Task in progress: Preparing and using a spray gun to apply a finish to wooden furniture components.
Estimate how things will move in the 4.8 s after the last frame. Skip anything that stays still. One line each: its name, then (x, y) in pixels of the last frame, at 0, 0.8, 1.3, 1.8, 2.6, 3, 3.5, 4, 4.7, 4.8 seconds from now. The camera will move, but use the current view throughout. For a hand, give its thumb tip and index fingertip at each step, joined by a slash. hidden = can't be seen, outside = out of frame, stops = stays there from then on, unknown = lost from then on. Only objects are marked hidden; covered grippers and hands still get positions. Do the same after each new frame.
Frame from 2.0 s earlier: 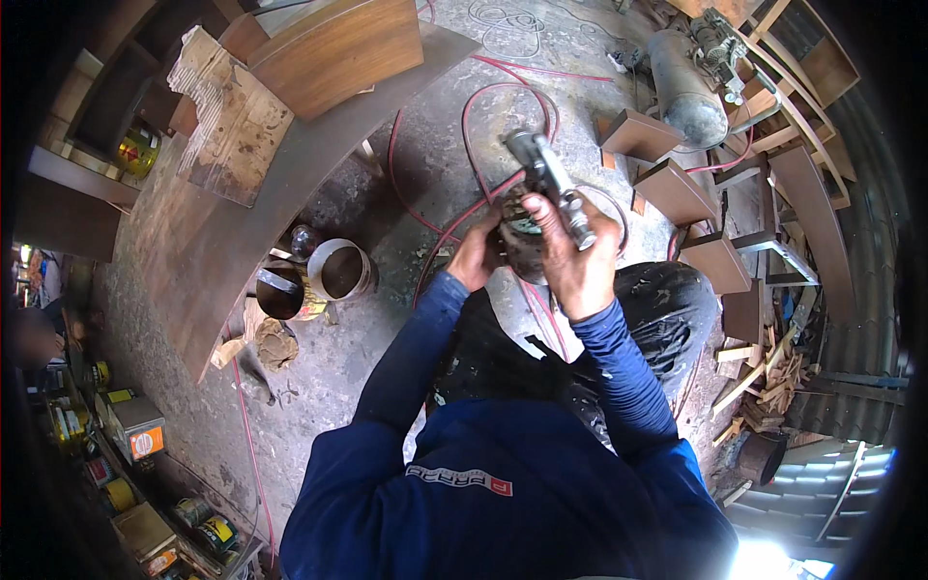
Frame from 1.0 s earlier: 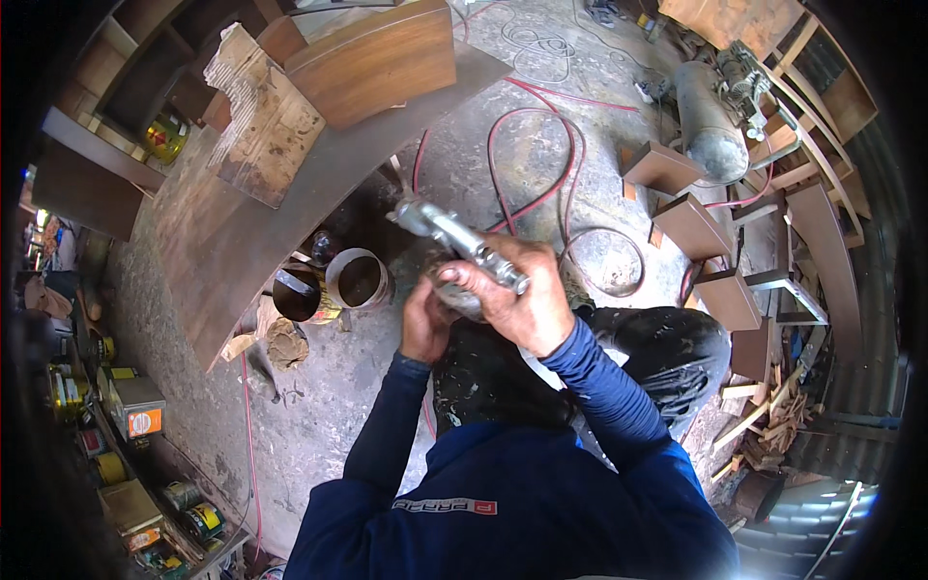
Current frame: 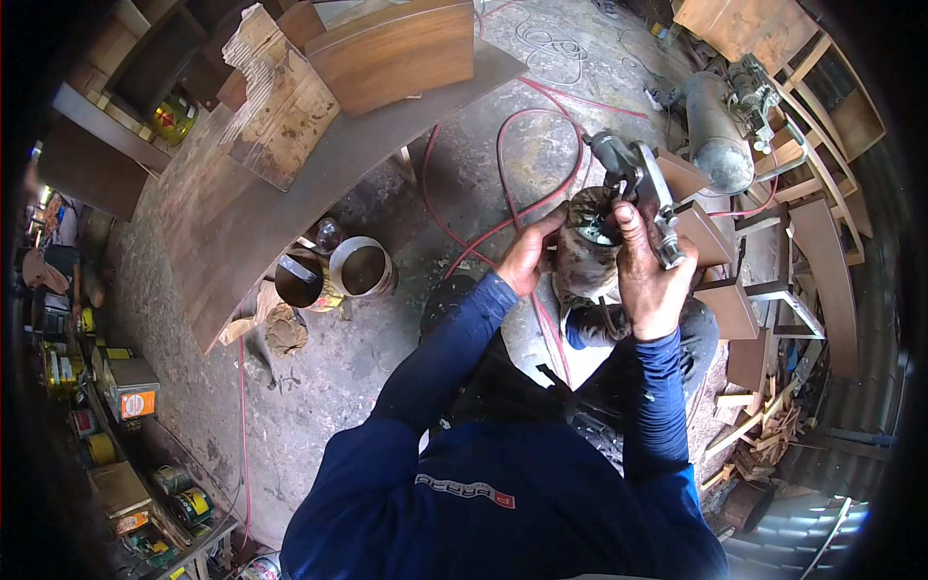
metal spray gun with paint cup and air hose: (612, 215) (552, 200) (637, 178) (517, 131) (587, 105) (614, 114) (665, 153) (534, 174) (561, 185) (614, 184)
torn cardboard sheet: (280, 101) (280, 101) (280, 101) (280, 101) (280, 101) (286, 88) (280, 79) stops
left hand: (560, 211)/(577, 213) (497, 210)/(520, 204) (567, 180)/(584, 188) (457, 166)/(491, 164) (264, 188)/(231, 196) (266, 157)/(254, 160) (264, 152)/(258, 152) (269, 148)/(260, 146) (255, 180)/(244, 170) (302, 192)/(293, 181)
right hand: (616, 206)/(625, 213) (552, 206)/(564, 205) (644, 176)/(642, 176) (505, 97)/(509, 105) (581, 51)/(585, 82) (613, 77)/(610, 91) (672, 128)/(676, 135) (522, 168)/(537, 179) (553, 182)/(569, 194) (612, 173)/(613, 189)

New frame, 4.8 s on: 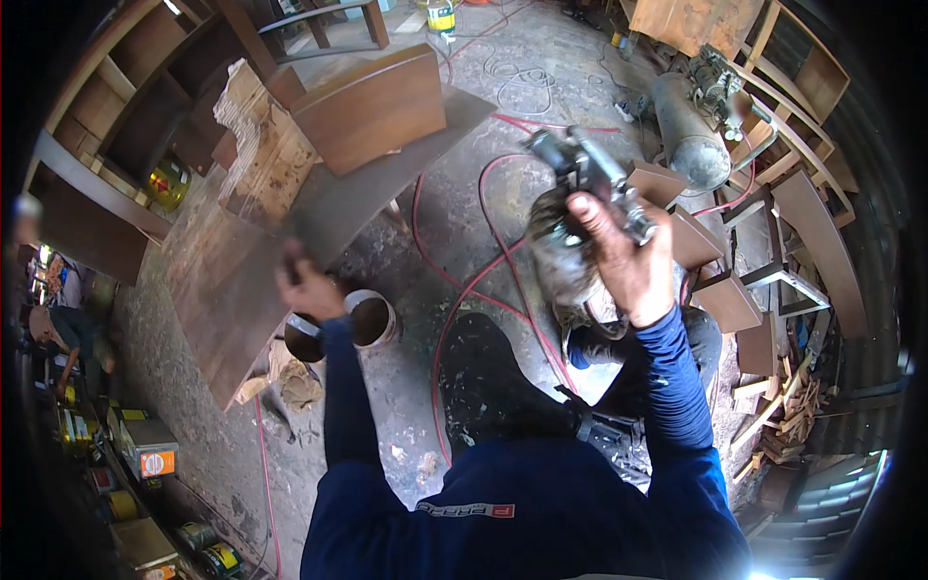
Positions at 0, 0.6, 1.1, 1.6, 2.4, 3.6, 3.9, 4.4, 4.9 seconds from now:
metal spray gun with paint cup and air hose: (580, 210) (513, 234) (464, 258) (556, 227) (567, 220) (472, 230) (601, 187) (451, 61) (611, 27)
left hand: (301, 254)/(291, 244) (475, 248)/(501, 241) (426, 277)/(452, 263) (508, 243)/(530, 235) (523, 235)/(544, 234) (430, 257)/(452, 239) (546, 204)/(571, 206) (391, 102)/(470, 84) (533, 38)/(606, 55)
right hand: (575, 202)/(581, 215) (505, 224)/(516, 228) (452, 247)/(468, 248) (551, 210)/(560, 220) (560, 198)/(570, 208) (459, 220)/(473, 226) (601, 166)/(605, 178) outside outside

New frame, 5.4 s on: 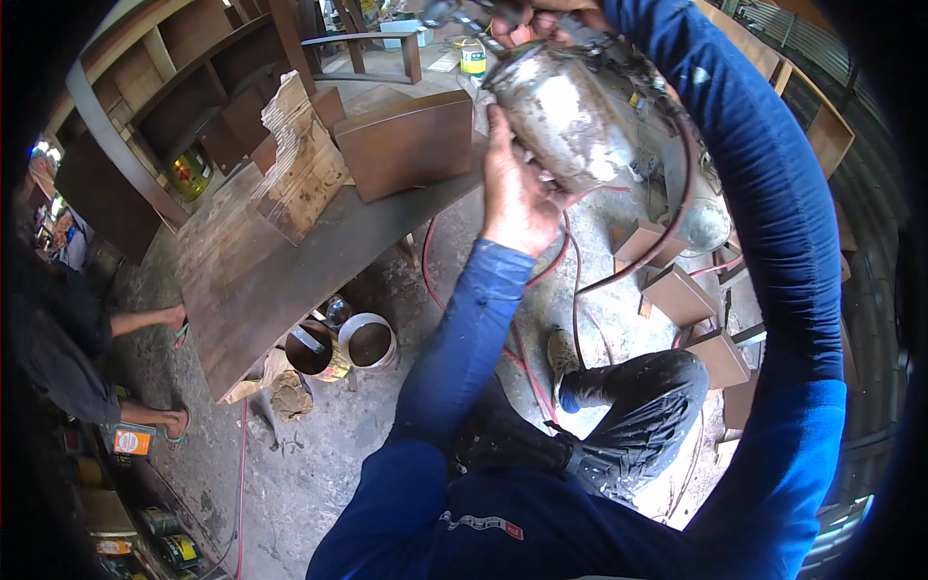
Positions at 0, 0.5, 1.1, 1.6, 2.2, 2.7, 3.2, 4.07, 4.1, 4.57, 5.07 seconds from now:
metal spray gun with paint cup and air hose: (551, 84) (587, 96) (629, 110) (572, 118) (570, 118) (624, 184) (609, 239) (587, 267) (583, 267) (489, 297) (516, 296)
left hand: (485, 107)/(539, 113) (502, 105)/(551, 117) (554, 115)/(603, 127) (498, 143)/(544, 140) (511, 134)/(549, 140) (573, 203)/(590, 208) (557, 261)/(572, 262) (528, 284)/(544, 281) (524, 285)/(540, 282) (449, 321)/(468, 313) (474, 317)/(494, 311)
right hand: outside/(493, 1) outside outside/(554, 12) (474, 4)/(495, 13) (530, 4)/(514, 8) (631, 141)/(627, 139) (620, 215)/(617, 229) (593, 255)/(592, 268) (588, 257)/(588, 269) (488, 290)/(498, 294) (516, 291)/(527, 300)

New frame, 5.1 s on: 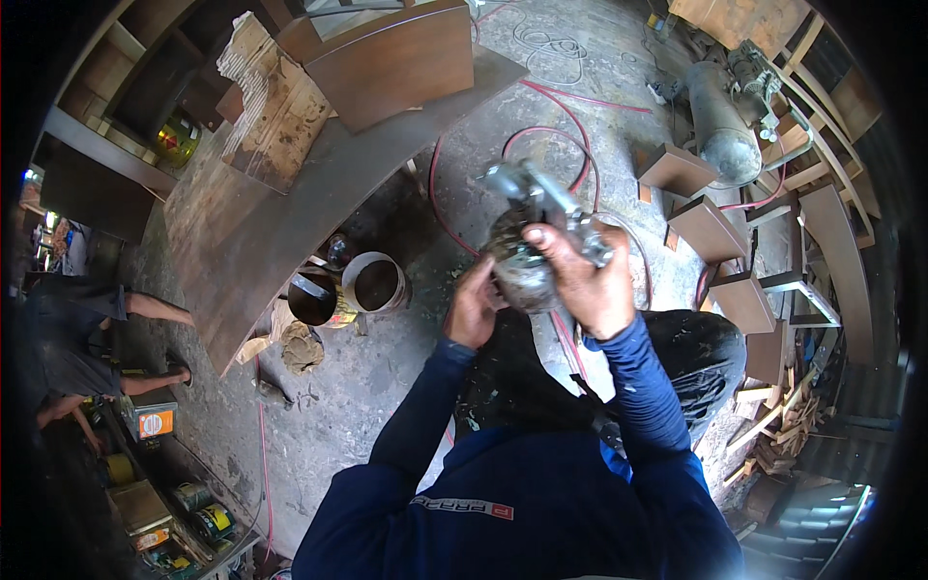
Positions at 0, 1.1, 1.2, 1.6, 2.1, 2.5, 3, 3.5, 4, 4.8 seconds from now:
metal spray gun with paint cup and air hose: (532, 235) (585, 218) (563, 222) (519, 192) (492, 190) (495, 226) (608, 206) (620, 189) (662, 182) (646, 194)
left hand: (484, 257)/(507, 248) (518, 241)/(537, 234) (502, 246)/(521, 237) (459, 227)/(479, 210) (436, 227)/(460, 210) (462, 259)/(489, 247) (557, 226)/(581, 226) (285, 133)/(284, 124) (322, 116)/(297, 96) (445, 110)/(359, 124)
right hand: (533, 235)/(547, 243) (589, 218)/(593, 224) (572, 225)/(577, 229) (523, 199)/(524, 198) (489, 192)/(496, 196) (484, 223)/(501, 216) (617, 190)/(629, 203) (608, 193)/(616, 192) (682, 165)/(671, 177) (674, 165)/(662, 177)

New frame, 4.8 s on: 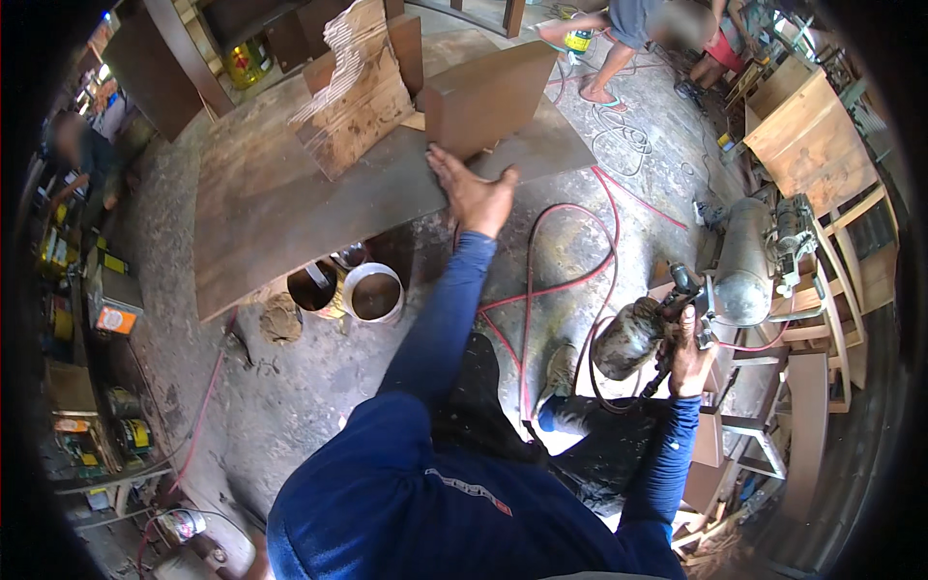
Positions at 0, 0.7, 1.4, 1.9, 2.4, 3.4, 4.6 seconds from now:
metal spray gun with paint cup and air hose: (652, 322) (608, 333) (622, 309) (594, 301) (625, 284) (618, 286) (512, 398)
torn cardboard sheet: (352, 94) (382, 90) (383, 110) (410, 127) (435, 119) (238, 196) (287, 212)
two brown wooden panels joined by a strip: (432, 101) (428, 103) (442, 120) (465, 134) (465, 134) (465, 134) (415, 142)
left hand: (510, 172)/(428, 150) (425, 133)/(430, 123) (441, 140)/(431, 127) (393, 178)/(353, 145) (414, 180)/(377, 142) (225, 269)/(205, 263) (350, 162)/(346, 136)
right hand: (688, 307)/(672, 312) (632, 337)/(624, 344) (620, 320)/(639, 315) (587, 288)/(601, 294) (629, 290)/(631, 292) (602, 294)/(616, 294) (500, 423)/(524, 388)

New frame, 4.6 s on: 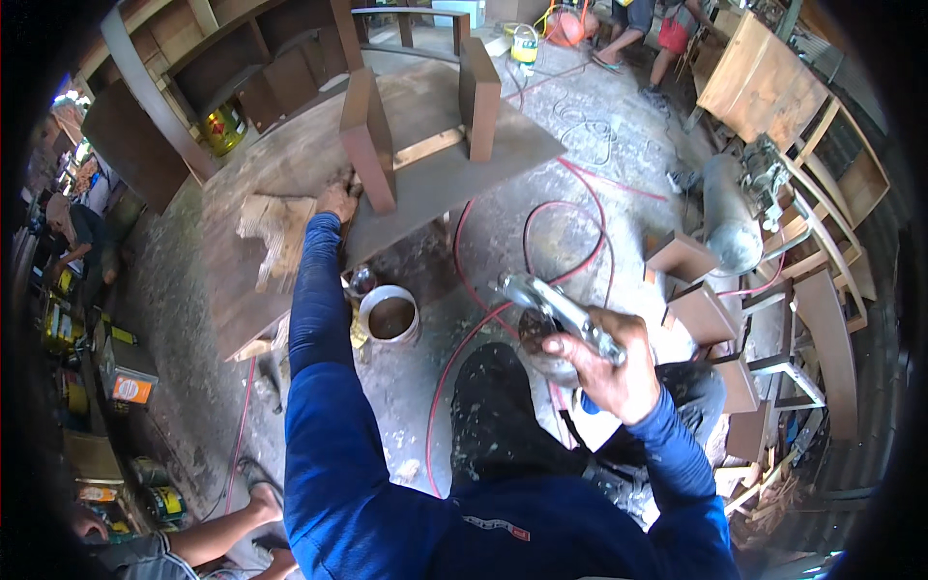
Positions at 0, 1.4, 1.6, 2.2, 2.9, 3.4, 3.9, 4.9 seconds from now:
metal spray gun with paint cup and air hose: (554, 326) (549, 365) (564, 359) (596, 329) (646, 262) (627, 299) (649, 263) (650, 213)
two brown wooden panels joined by a strip: (420, 142) (446, 146) (441, 152) (451, 152) (470, 151) (486, 146) (471, 140) (480, 127)
left hand: (355, 185)/(348, 162) (405, 190)/(395, 189) (401, 187)/(391, 188) (399, 192)/(391, 191) (395, 194)/(387, 186) stops
right hand: (548, 349)/(562, 318) (530, 389)/(559, 358) (544, 394)/(576, 359) (590, 389)/(619, 347) (668, 293)/(663, 281) (624, 315)/(628, 304) (661, 303)/(662, 273) (647, 228)/(662, 238)

